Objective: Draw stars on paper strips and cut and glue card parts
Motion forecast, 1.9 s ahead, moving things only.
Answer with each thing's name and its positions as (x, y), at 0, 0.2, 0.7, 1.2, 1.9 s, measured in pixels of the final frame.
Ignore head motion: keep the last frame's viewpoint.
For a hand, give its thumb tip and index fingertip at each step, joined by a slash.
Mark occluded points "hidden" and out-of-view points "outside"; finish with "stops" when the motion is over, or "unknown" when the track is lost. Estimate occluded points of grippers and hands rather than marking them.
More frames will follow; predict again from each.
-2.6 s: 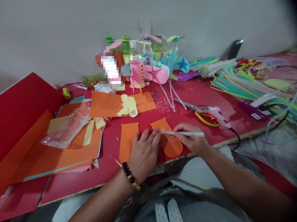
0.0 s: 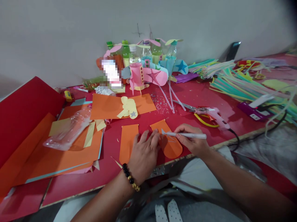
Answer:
white marker pen: (186, 135) (183, 139) (179, 141) (184, 137) (188, 136)
right hand: (176, 135)/(175, 136) (175, 140)/(172, 139) (173, 142)/(169, 140) (176, 136)/(176, 138) (180, 134)/(179, 136)

